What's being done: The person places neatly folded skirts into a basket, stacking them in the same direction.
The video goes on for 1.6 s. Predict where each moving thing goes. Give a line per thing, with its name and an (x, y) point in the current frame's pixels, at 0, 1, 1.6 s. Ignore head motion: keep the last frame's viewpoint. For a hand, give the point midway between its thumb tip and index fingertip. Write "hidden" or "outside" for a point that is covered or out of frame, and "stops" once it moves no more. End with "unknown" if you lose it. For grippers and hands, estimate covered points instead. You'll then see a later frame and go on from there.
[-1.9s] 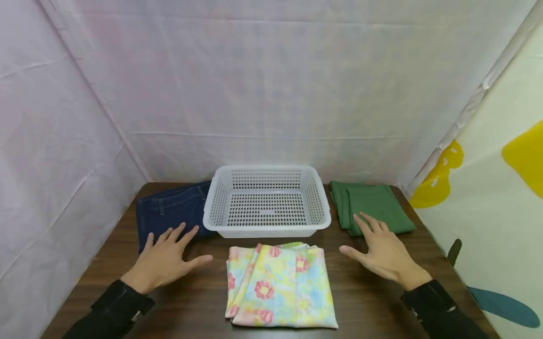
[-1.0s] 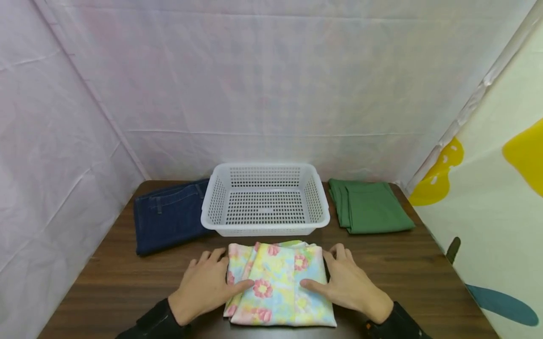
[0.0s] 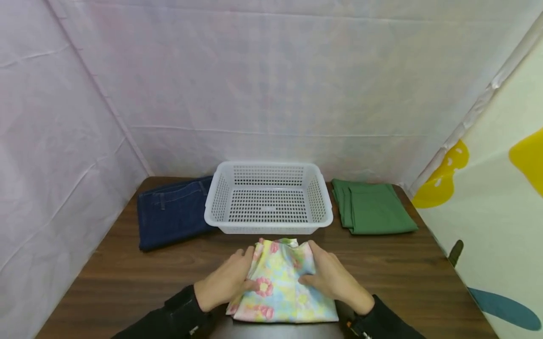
folded pastel floral skirt: (283, 282) (286, 274) (286, 233)
left hand: (255, 266) (261, 257) (248, 225)
right hand: (297, 264) (312, 260) (313, 218)

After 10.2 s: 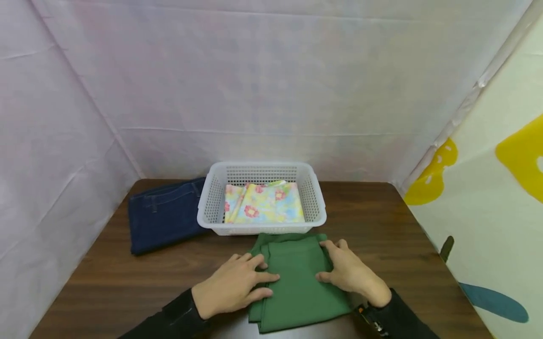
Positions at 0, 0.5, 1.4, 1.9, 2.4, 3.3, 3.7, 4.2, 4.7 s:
folded green skirt: (297, 280) (278, 281) (271, 282) (270, 281) (270, 281) (275, 279) (277, 277) (279, 257) (277, 228)
left hand: (273, 286) (255, 282) (237, 257) (245, 256) (248, 254) (253, 250) (252, 246) (252, 234) (252, 207)
right hand: (315, 258) (301, 253) (304, 255) (298, 258) (291, 260) (293, 256) (297, 250) (303, 233) (303, 207)

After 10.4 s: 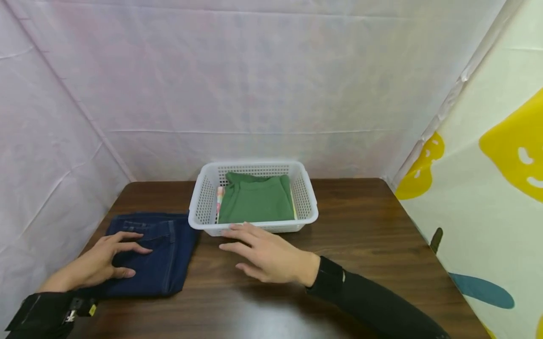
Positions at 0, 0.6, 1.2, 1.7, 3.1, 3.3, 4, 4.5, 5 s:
folded dark blue denim skirt: (146, 255) (150, 270) (172, 274) (207, 278) (269, 275) stops
left hand: (143, 262) (146, 278) (173, 281) (210, 283) unknown
right hand: (228, 256) (192, 286) (195, 274) (227, 272) (292, 265) (293, 264) (304, 247) (302, 248) (293, 251)

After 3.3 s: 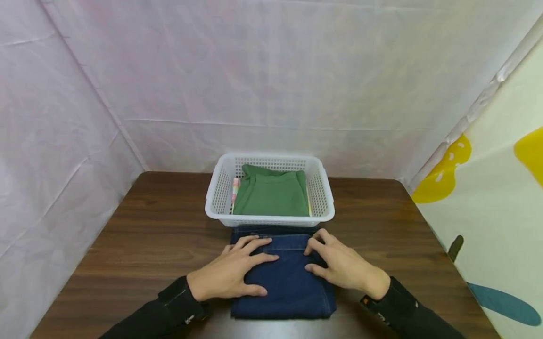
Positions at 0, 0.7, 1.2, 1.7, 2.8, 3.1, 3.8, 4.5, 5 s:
folded dark blue denim skirt: (283, 271) (282, 274) (282, 274) (281, 274) (282, 275) (284, 277) (286, 274) (284, 233) (281, 197)
left hand: (270, 274) (248, 255) (245, 252) (252, 253) (256, 249) (258, 249) (255, 241) (250, 207) (252, 178)
right hand: (305, 262) (317, 245) (315, 247) (305, 249) (301, 249) (305, 251) (308, 243) (310, 207) (302, 175)

